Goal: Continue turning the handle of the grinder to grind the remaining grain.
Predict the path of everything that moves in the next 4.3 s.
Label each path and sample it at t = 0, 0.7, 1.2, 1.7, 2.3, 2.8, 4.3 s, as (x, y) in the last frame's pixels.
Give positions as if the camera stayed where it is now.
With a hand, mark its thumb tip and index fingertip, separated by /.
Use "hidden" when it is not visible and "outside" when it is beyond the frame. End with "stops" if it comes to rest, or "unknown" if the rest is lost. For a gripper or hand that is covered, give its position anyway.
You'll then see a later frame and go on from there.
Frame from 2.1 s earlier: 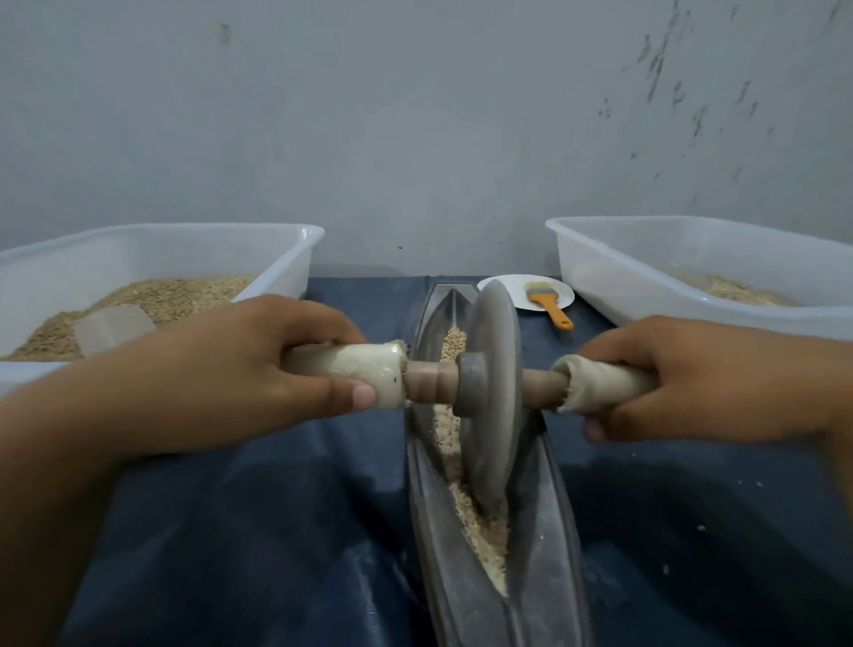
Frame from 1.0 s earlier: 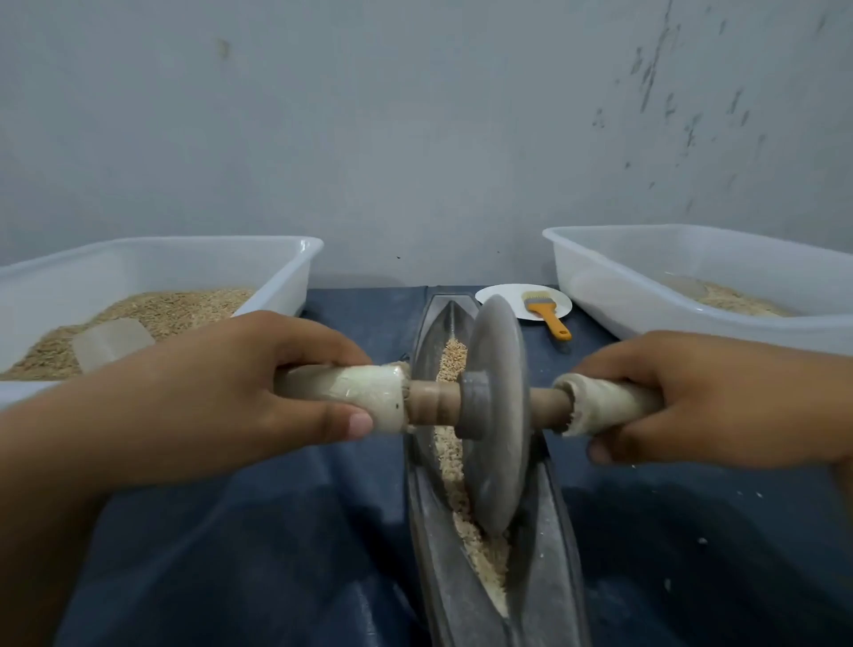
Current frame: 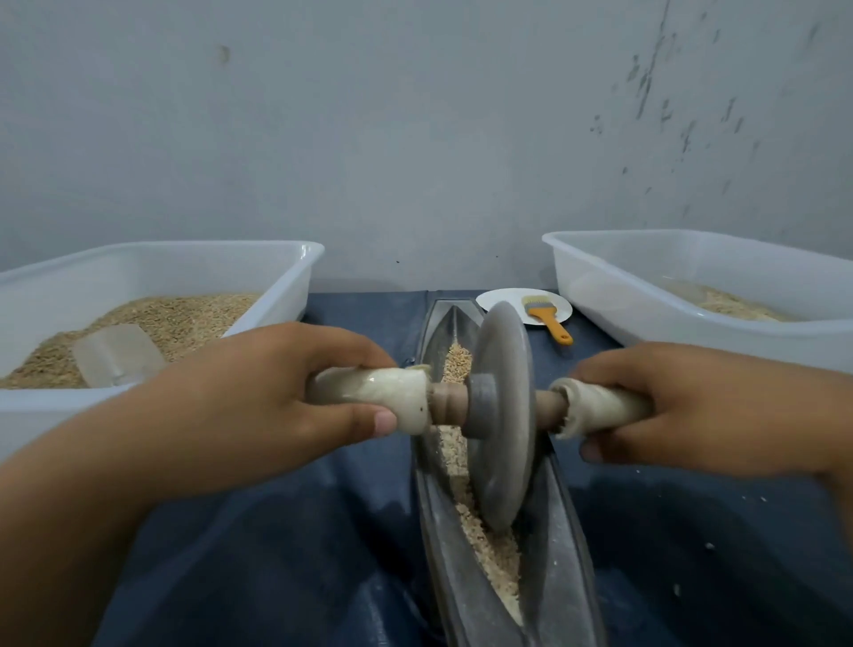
metal grinding wheel with white-sleeved wooden handles: (500, 408) (491, 401) (498, 405) (496, 403) (484, 382) (483, 377) (508, 399)
left hand: (400, 414)/(406, 376) (407, 396)/(400, 374) (400, 403)/(404, 371) (393, 394)/(404, 371) (394, 382)/(403, 355) (390, 386)/(400, 353) (398, 398)/(405, 365)
right hand: (577, 454)/(567, 415) (559, 435)/(552, 397) (574, 450)/(567, 412) (569, 448)/(566, 406) (548, 406)/(551, 384) (548, 399)/(548, 375) (561, 451)/(560, 410)

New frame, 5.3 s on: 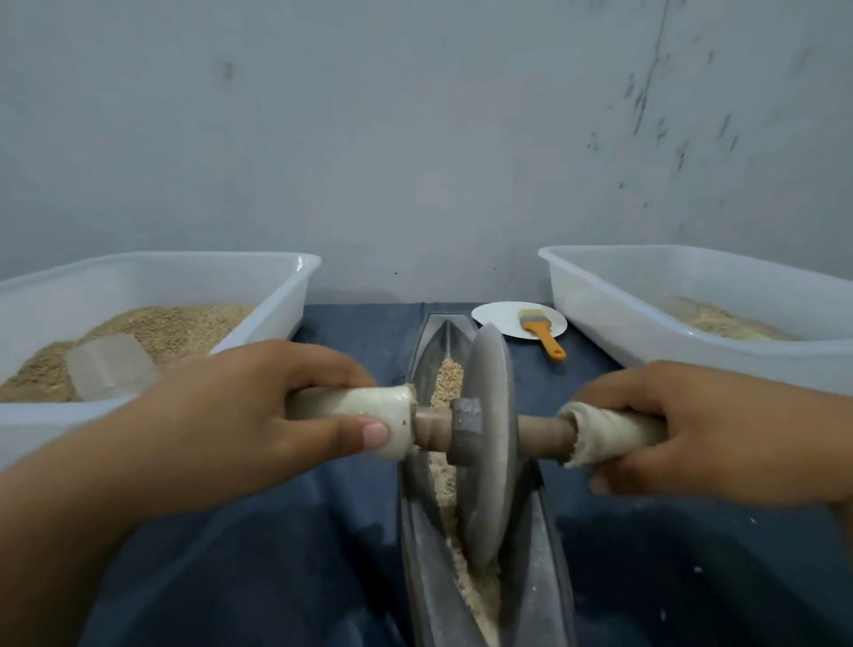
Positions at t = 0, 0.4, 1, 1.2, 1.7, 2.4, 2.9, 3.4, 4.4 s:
metal grinding wheel with white-sleeved wooden handles: (486, 435) (482, 423) (490, 428) (483, 419) (488, 433) (471, 398) (482, 412) (491, 430) (492, 439)
left hand: (382, 425)/(385, 396) (391, 422)/(384, 384) (387, 428)/(387, 381) (394, 420)/(388, 382) (372, 424)/(383, 388) (385, 421)/(387, 376) (382, 427)/(388, 379) (374, 426)/(381, 387) (370, 430)/(384, 385)
right hand: (586, 492)/(557, 436) (583, 470)/(558, 424) (585, 487)/(561, 443) (566, 463)/(549, 417) (577, 501)/(558, 436) (534, 428)/(539, 401) (548, 451)/(549, 416) (568, 474)/(548, 431) (584, 512)/(560, 445)

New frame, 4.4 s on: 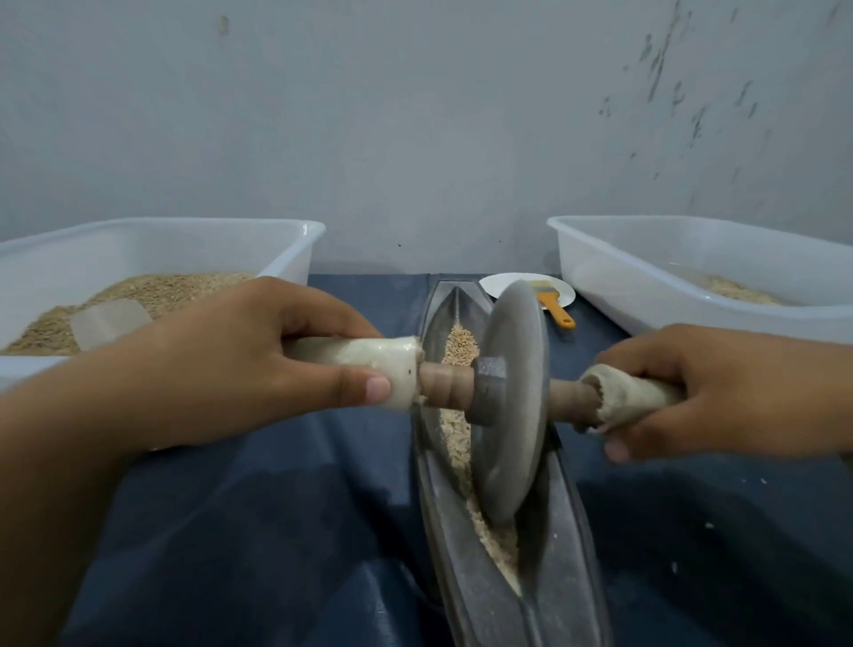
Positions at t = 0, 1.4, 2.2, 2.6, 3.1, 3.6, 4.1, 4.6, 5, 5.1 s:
metal grinding wheel with white-sleeved wooden handles: (509, 395) (510, 393) (494, 361) (505, 383) (512, 390) (513, 394) (511, 390) (510, 392) (516, 402) (517, 399)
left hand: (389, 381)/(399, 341) (394, 382)/(399, 346) (413, 359)/(404, 330) (400, 367)/(399, 339) (399, 364)/(399, 338) (399, 368)/(406, 337) (405, 372)/(408, 339) (399, 366)/(399, 344) (391, 383)/(392, 352) (397, 377)/(398, 347)
right hand: (603, 466)/(574, 406) (602, 451)/(581, 412) (552, 396)/(563, 374) (577, 429)/(569, 397) (589, 438)/(572, 404) (590, 445)/(577, 414) (583, 444)/(562, 402) (586, 439)/(557, 400) (600, 464)/(566, 409) (598, 458)/(565, 409)

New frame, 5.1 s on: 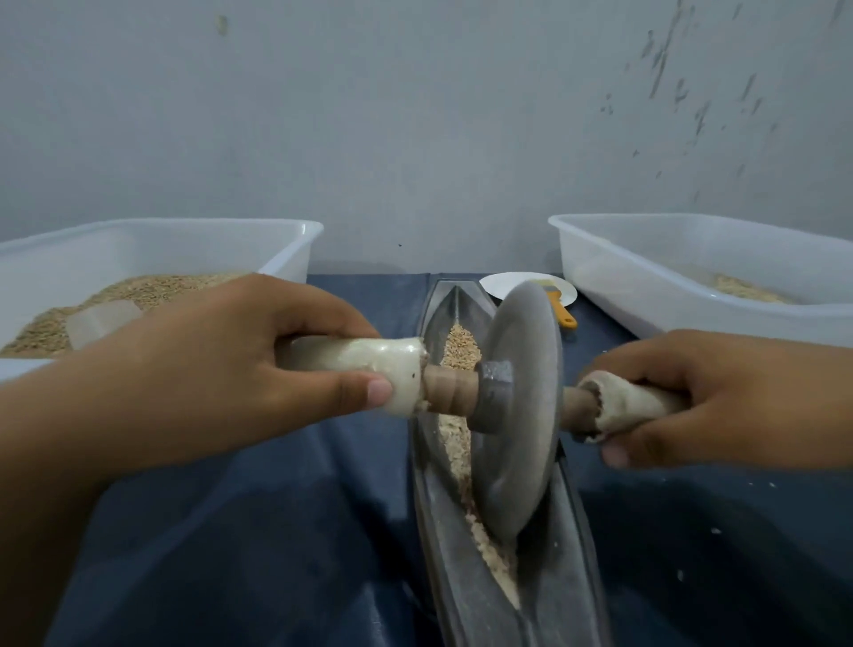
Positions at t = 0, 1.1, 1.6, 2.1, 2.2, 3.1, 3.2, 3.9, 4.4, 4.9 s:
metal grinding wheel with white-sleeved wooden handles: (516, 402) (507, 386) (504, 390) (502, 386) (488, 362) (500, 388) (490, 366) (501, 389) stops
left hand: (390, 380)/(393, 349) (405, 370)/(406, 344) (403, 387)/(395, 355) (403, 381)/(398, 347) (410, 366)/(404, 335) (400, 381)/(394, 350) (413, 371)/(404, 337) (405, 394)/(402, 355) (415, 385)/(407, 347) (417, 382)/(406, 342)
right hand: (600, 463)/(566, 411) (572, 430)/(564, 398) (584, 438)/(556, 396) (578, 433)/(576, 398) (549, 397)/(564, 368) (585, 433)/(575, 395) (551, 400)/(556, 368) (594, 432)/(573, 398) (580, 428)/(573, 395) (583, 428)/(578, 398)

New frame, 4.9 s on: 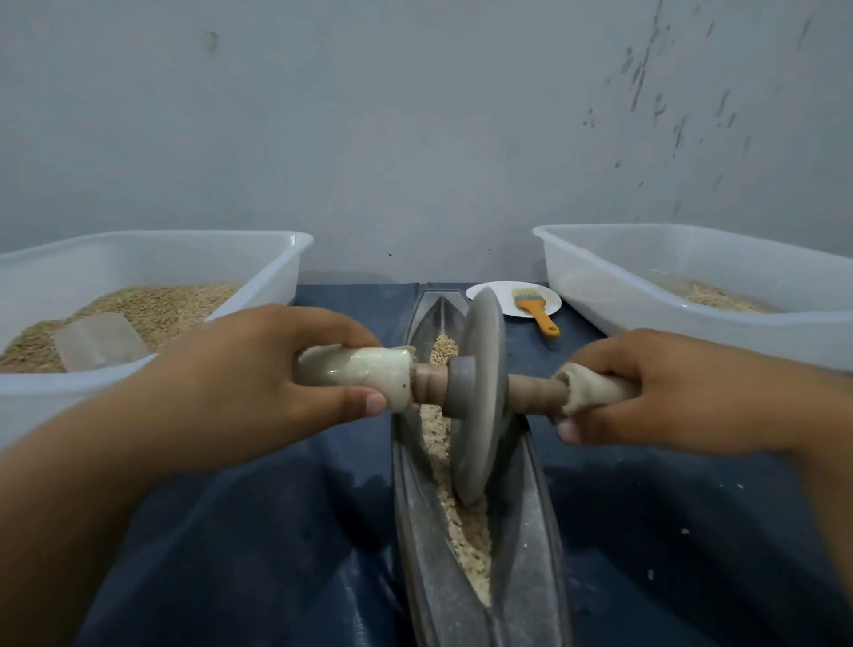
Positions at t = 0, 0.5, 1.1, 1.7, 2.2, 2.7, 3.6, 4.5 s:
metal grinding wheel with white-sleeved wooden handles: (478, 391) (472, 388) (484, 407) (485, 408) (480, 403) (481, 403) (475, 393) (464, 356)
left hand: (395, 392)/(388, 352) (389, 394)/(382, 358) (367, 411)/(380, 365) (371, 404)/(383, 364) (368, 402)/(380, 358) (363, 402)/(378, 358) (368, 405)/(375, 362) (383, 370)/(384, 338)
right hand: (555, 433)/(553, 405) (545, 423)/(549, 390) (574, 464)/(561, 428) (579, 460)/(559, 426) (575, 452)/(561, 427) (576, 453)/(562, 429) (570, 449)/(554, 402) (526, 383)/(529, 362)

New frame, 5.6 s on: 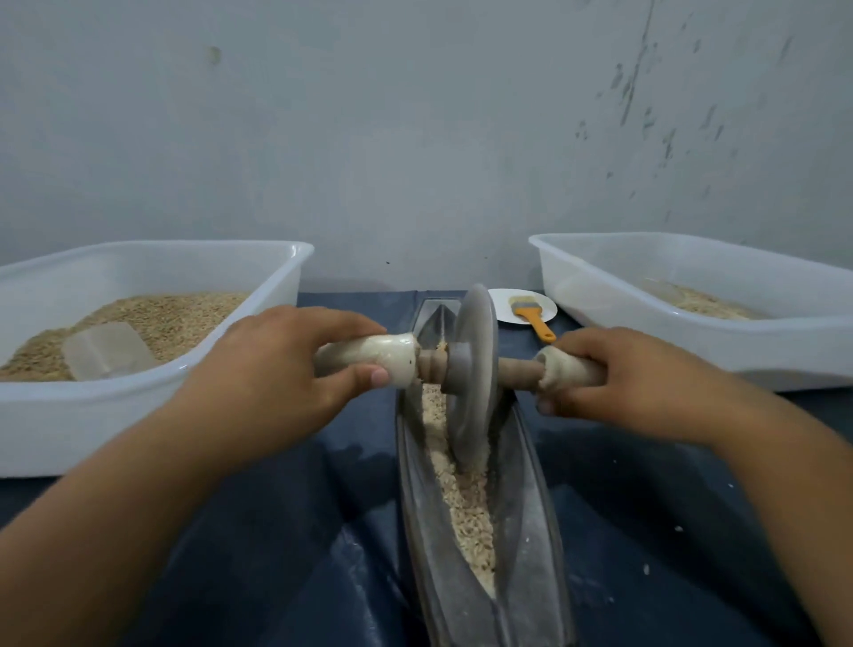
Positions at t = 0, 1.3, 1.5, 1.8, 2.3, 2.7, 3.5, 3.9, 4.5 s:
metal grinding wheel with white-sleeved wooden handles: (473, 371) (473, 391) (469, 386) (474, 396) (479, 400) (470, 378) (475, 380) (484, 408) (479, 393)
left hand: (391, 365)/(391, 331) (384, 440)/(382, 368) (384, 428)/(368, 370) (367, 435)/(352, 378) (368, 435)/(351, 385) (388, 426)/(376, 358) (393, 376)/(384, 353) (370, 403)/(371, 377) (388, 378)/(380, 361)
right hand: (530, 405)/(540, 377) (562, 441)/(552, 395) (545, 418)/(547, 383) (563, 444)/(567, 406) (579, 451)/(559, 407) (547, 417)/(550, 387) (536, 413)/(534, 381) (579, 447)/(546, 407) (552, 429)/(542, 403)

